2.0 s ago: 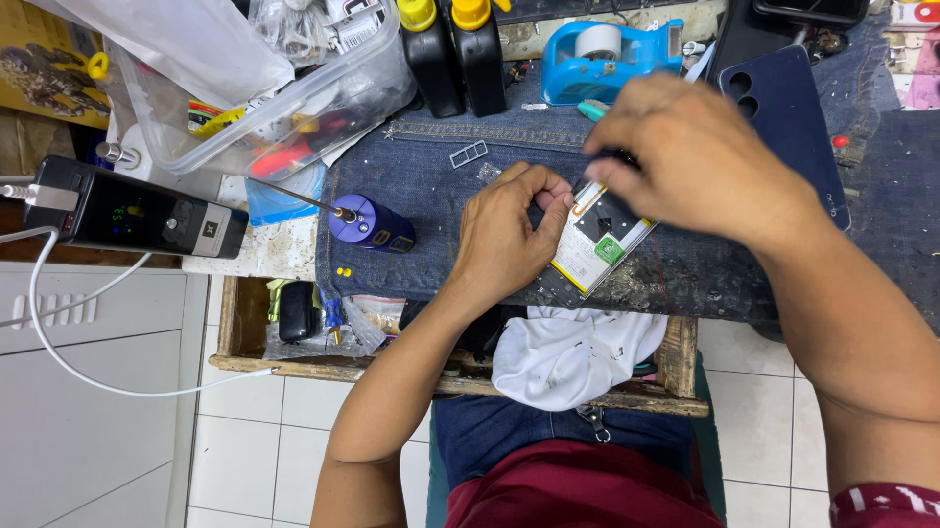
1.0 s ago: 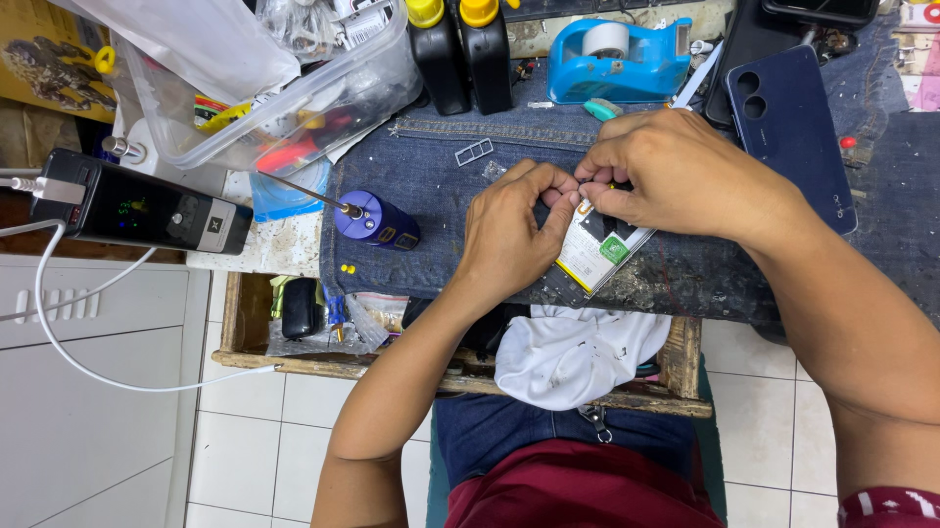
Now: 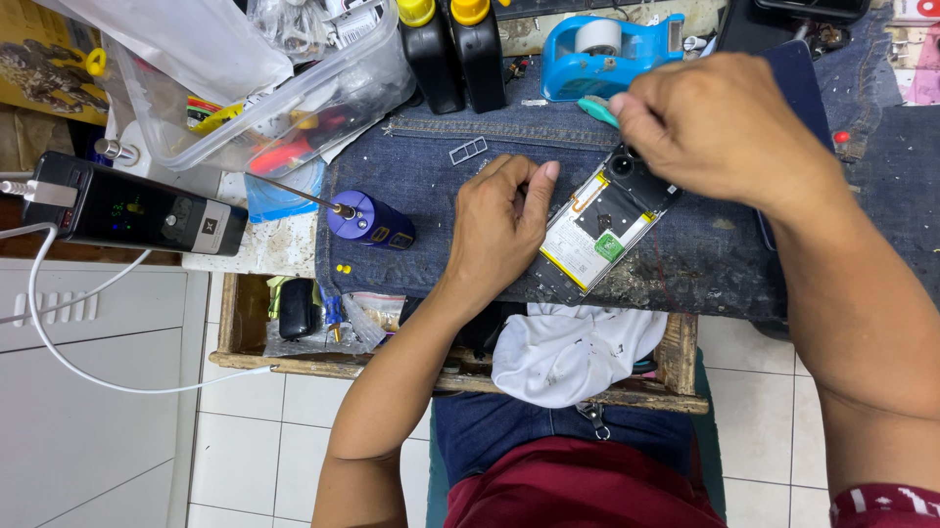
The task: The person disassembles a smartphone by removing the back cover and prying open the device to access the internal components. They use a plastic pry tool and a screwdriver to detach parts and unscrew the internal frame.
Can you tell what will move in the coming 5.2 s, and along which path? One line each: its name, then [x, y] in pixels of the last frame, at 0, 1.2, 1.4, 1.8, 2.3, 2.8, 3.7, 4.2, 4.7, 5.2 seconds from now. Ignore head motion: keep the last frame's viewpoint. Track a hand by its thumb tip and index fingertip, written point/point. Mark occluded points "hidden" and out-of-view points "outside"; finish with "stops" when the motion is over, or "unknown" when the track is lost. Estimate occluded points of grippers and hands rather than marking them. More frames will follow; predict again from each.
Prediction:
opened smartphone with exposed battery: [609, 217] [628, 248] stops
blue phone back cover with gray inside: [801, 95] [801, 95] [801, 95] [801, 95] [801, 95] [833, 141] [894, 191] stops
green toothbrush: [601, 111] [821, 97] [821, 83] [832, 72] [869, 104] [916, 179] stops
silver screwdriver with red cap: hidden hidden hidden hidden hidden [777, 88] [778, 73] outside outside outside
left hand: [556, 171]/[544, 183] [607, 320]/[587, 275] [511, 213]/[528, 180] [501, 199]/[501, 179] [480, 168]/[472, 167] [494, 166]/[479, 147] [501, 165]/[484, 177] [508, 168]/[496, 166] [511, 166]/[500, 154] [513, 160]/[500, 144]
right hand: [625, 112]/[652, 124] [817, 93]/[831, 69] [814, 79]/[833, 60] [821, 61]/[845, 42] [868, 101]/[917, 69] [802, 158]/[859, 121] [770, 70]/[783, 98] outside outside outside

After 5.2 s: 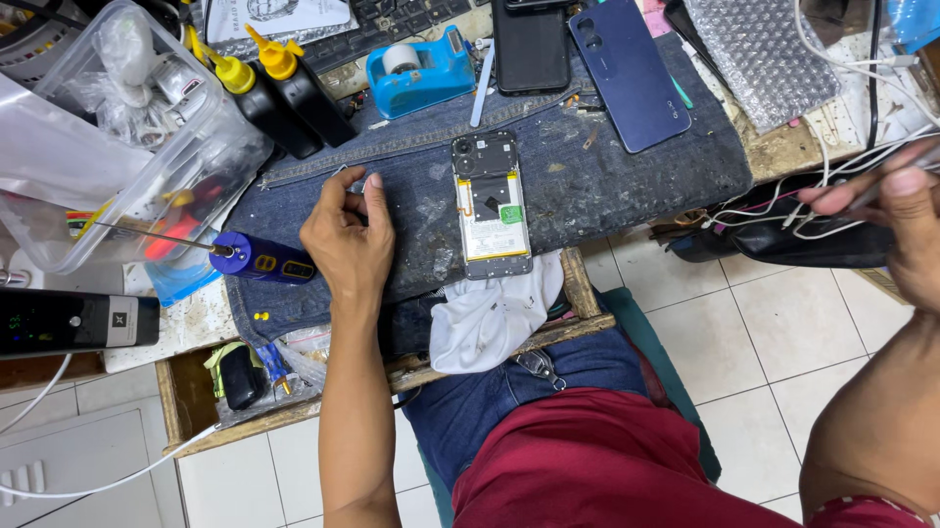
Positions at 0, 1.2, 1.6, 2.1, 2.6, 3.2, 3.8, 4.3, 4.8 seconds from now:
opened smartphone with exposed battery: [491, 205] [485, 223] [445, 241] [445, 241] [445, 241] [445, 241] [449, 242] [454, 238] [466, 236]
blue phone back cover with gray inside: [629, 73] [629, 73] [606, 65] [470, 157] [322, 257] [328, 254] [328, 254] [328, 254] [314, 252]
silver screwdriver with red cap: [886, 182] [510, 151] [639, 73] [494, 152] [346, 232] [569, 208] [523, 254] [526, 249] [534, 249]
blue rotary tool with metal rod: [264, 260] [264, 260] [264, 260] [176, 278] [195, 274] [115, 270] [133, 306] [138, 313] [143, 310]
left hand: [374, 176]/[359, 168] [530, 298]/[512, 250] [380, 271]/[305, 279] [221, 264]/[134, 267] [243, 267]/[173, 265] [178, 271]/[86, 267] [191, 300]/[109, 297] [205, 310]/[88, 323] [344, 329]/[345, 311]
right hand: [901, 170]/[872, 176] [513, 147]/[517, 99] [591, 124]/[660, 70] unknown

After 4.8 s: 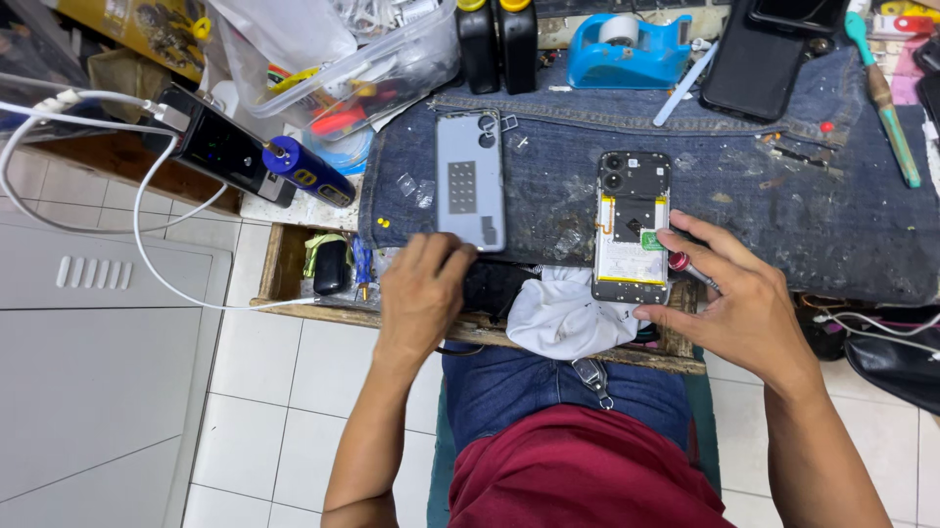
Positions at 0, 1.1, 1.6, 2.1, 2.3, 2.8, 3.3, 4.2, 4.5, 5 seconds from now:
silver screwdriver with red cap: [690, 270] [722, 263] [729, 172] [731, 176] [720, 209] [753, 192] [744, 197] [723, 174] [727, 173] [711, 173]
small SIM card tray: [507, 123] [536, 139] stops
left hand: [464, 263]/[473, 247] [534, 182]/[549, 148] [619, 299]/[650, 263] [641, 323]/[639, 265] [635, 260]/[621, 237] [623, 247]/[621, 241] [614, 245]/[613, 246] [623, 314]/[615, 266] stops
right hand: [642, 316]/[660, 235] [682, 286]/[703, 206] [732, 157]/[744, 141] [738, 163]/[755, 144] [742, 194]/[765, 170] [780, 174]/[811, 152] [768, 181]/[798, 162] [726, 159]/[738, 143] [729, 158]/[742, 145] [694, 164]/[718, 136]

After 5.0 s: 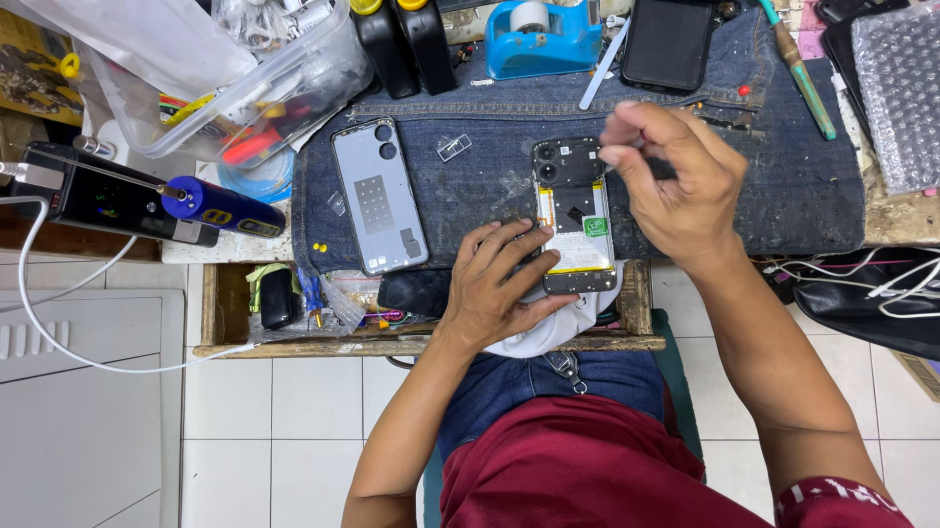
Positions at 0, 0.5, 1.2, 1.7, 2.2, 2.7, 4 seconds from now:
silver screwdriver with red cap: [626, 151] [621, 147] [631, 132] [594, 148] [589, 149] [583, 151] [561, 149]
right hand: [608, 145]/[625, 113] [616, 136]/[626, 97] [617, 138]/[647, 78] [587, 155]/[606, 98] [567, 160]/[586, 112] [571, 162]/[583, 106] [555, 160]/[565, 107]

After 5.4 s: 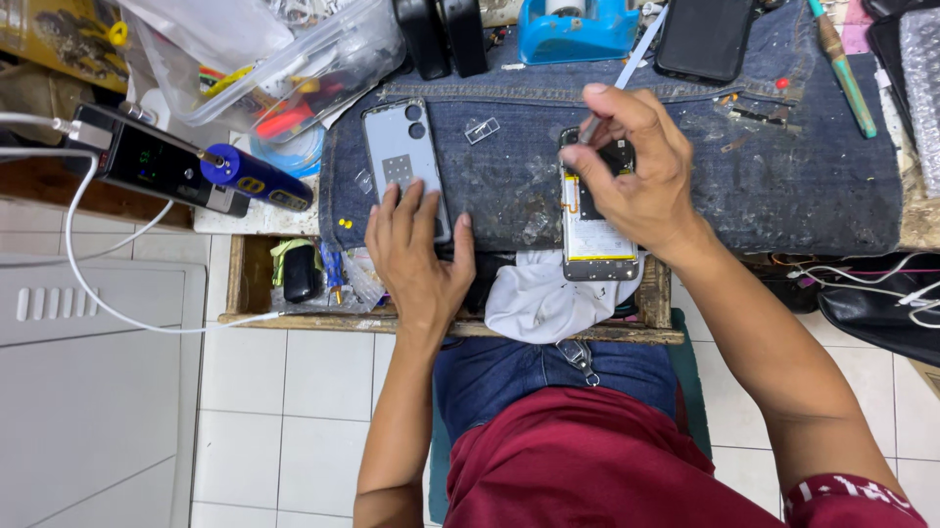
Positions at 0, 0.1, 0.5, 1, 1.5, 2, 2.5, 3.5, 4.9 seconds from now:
blue phone back cover with gray inside: [405, 164] [419, 168] [426, 185] [426, 185] [426, 185] [426, 185] [426, 185] [419, 153] [447, 189]
silver screwdriver with red cap: [589, 129] [592, 128] [587, 126] [593, 133] [605, 122] [666, 120] [651, 140] [621, 129] [610, 121]
small SIM card tray: [482, 131] [482, 131] [484, 133] [457, 155] [424, 182] stops
left hand: [464, 221]/[435, 193] [470, 220]/[448, 195] [481, 148]/[471, 136] [427, 142]/[421, 140] [529, 175]/[530, 167] [553, 176]/[562, 159] [560, 173]/[563, 157] [435, 174]/[431, 166] [601, 297]/[575, 230]
right hand: [572, 148]/[593, 92] [577, 145]/[596, 88] [574, 143]/[594, 85] [572, 152]/[598, 93] [593, 135]/[632, 71] [649, 131]/[706, 76] [639, 171]/[625, 119] [633, 163]/[603, 112] [626, 157]/[599, 94]

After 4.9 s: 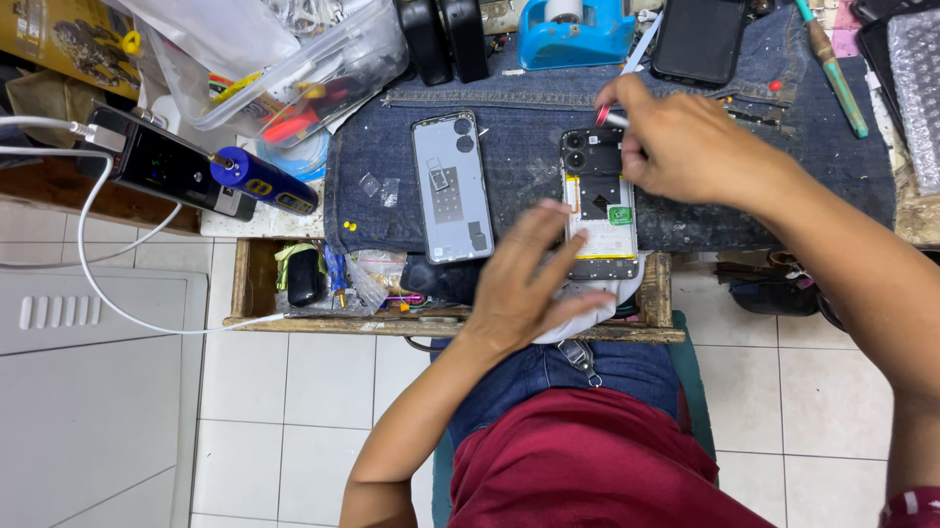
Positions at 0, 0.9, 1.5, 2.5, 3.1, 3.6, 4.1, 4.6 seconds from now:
opened smartphone with exposed battery: [599, 204] [603, 208] [605, 206] [608, 227] [601, 200] stops
silver screwdriver with red cap: [614, 119] [577, 130] [580, 125] [459, 135] [666, 34] [666, 91] stops
left hand: [605, 291]/[580, 224] [604, 287]/[606, 245] stops
right hand: [629, 154]/[603, 92] [596, 162]/[571, 134] [609, 164]/[580, 129] [483, 155]/[462, 139] [655, 46]/[656, 30] [653, 82]/[667, 55] [654, 82]/[670, 59] [644, 91]/[671, 49]

